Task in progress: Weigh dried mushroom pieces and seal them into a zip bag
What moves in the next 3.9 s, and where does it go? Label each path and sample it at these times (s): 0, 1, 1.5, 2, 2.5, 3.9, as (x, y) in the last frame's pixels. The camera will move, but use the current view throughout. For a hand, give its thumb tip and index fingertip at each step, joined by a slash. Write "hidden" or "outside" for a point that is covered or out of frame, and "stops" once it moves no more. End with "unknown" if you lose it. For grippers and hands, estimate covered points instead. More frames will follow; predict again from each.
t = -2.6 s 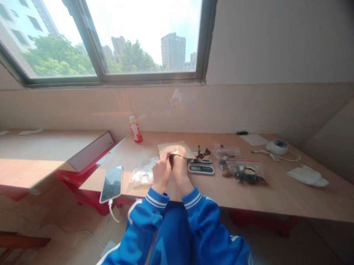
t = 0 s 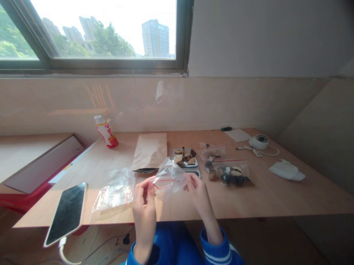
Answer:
clear zip bag with red seal: (169, 179) (161, 173) (169, 174) (166, 169) (169, 179) (170, 180)
bunch of dried mushroom pieces: (185, 157) (184, 157) (182, 159) (172, 167) (172, 190) (173, 190)
left hand: (155, 185)/(156, 179) (150, 171)/(154, 173) (159, 172)/(161, 173) (162, 177)/(162, 175) (158, 179)/(159, 178) (160, 176)/(162, 177)
right hand: (184, 175)/(178, 179) (188, 159)/(188, 156) (185, 155)/(183, 157) (164, 171)/(165, 164) (175, 159)/(177, 148) (193, 137)/(187, 146)

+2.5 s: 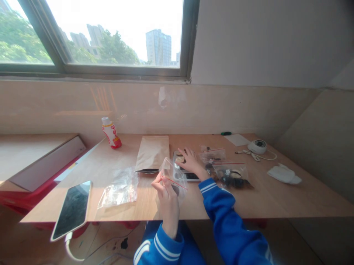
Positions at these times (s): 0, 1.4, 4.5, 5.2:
clear zip bag with red seal: (172, 177) (173, 178) (177, 180) (178, 185)
left hand: (162, 177)/(163, 177) (164, 175)/(166, 176) (167, 177)/(170, 176) (157, 175)/(163, 174)
right hand: (177, 160)/(179, 150) (196, 139)/(189, 147) (200, 151)/(194, 166) unknown

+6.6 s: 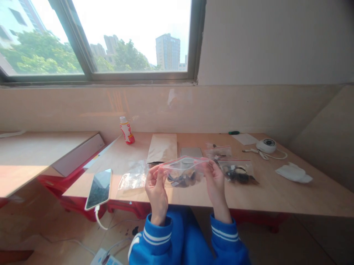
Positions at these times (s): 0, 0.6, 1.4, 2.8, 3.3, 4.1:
clear zip bag with red seal: (183, 173) (182, 175) (178, 176) (182, 182) (183, 185) (184, 189)
bunch of dried mushroom pieces: (183, 178) (182, 180) (178, 180) (183, 187) (183, 190) (185, 195)
left hand: (161, 169)/(161, 167) (158, 168)/(160, 167) (160, 169)/(160, 169) (173, 176)/(173, 173) (172, 177)/(172, 176) (178, 180)/(178, 179)
right hand: (204, 163)/(201, 161) (201, 164)/(198, 165) (199, 165)/(198, 167) (195, 173)/(191, 167) (191, 175)/(190, 175) (189, 179)/(188, 179)

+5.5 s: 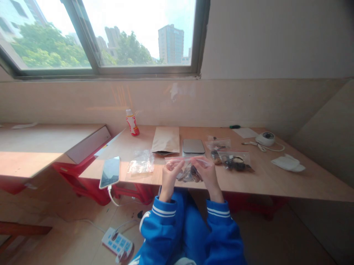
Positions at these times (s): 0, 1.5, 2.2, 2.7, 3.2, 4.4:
clear zip bag with red seal: (189, 169) (186, 169) (186, 167) (185, 164) (183, 166) (233, 154)
bunch of dried mushroom pieces: (190, 174) (186, 174) (186, 170) (185, 166) (183, 170) (233, 156)
left hand: (184, 161)/(184, 161) (186, 163)/(188, 164) (183, 161)/(186, 162) (176, 157)/(180, 158) (167, 150)/(177, 157) (164, 153)/(168, 145)
right hand: (191, 160)/(191, 161) (191, 161)/(189, 165) (191, 159)/(187, 164) (194, 155)/(190, 159) (198, 157)/(195, 159) (211, 163)/(210, 151)

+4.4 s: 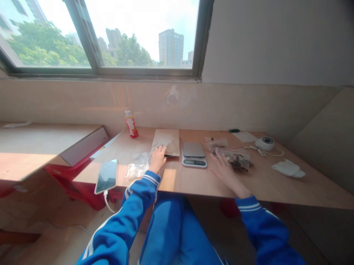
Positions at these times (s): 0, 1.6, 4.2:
brown paper pouch: (166, 142) (173, 146) (169, 143)
left hand: (164, 157)/(168, 148) (178, 148)/(182, 150) (167, 146)/(169, 144)
right hand: (212, 167)/(211, 155) (177, 157)/(169, 157) (169, 159)/(166, 157)

